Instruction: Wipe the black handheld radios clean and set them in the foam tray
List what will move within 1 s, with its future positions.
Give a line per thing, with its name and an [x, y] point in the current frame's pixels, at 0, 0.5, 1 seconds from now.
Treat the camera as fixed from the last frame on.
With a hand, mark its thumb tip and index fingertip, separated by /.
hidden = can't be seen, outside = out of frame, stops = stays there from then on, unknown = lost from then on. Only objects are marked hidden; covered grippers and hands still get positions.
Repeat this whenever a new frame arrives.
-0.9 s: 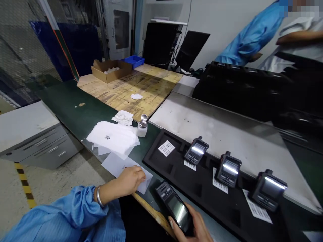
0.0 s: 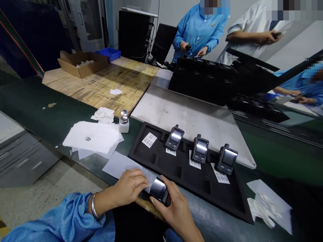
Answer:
black handheld radio: [159, 190] [161, 185] [148, 177]
translucent plastic sleeve: [125, 170] [129, 172] [137, 171]
left hand: [149, 183]/[149, 188] [141, 182]/[156, 163] [153, 180]/[149, 152]
right hand: [154, 196]/[159, 177] [156, 194]/[158, 170] [157, 175]/[153, 175]

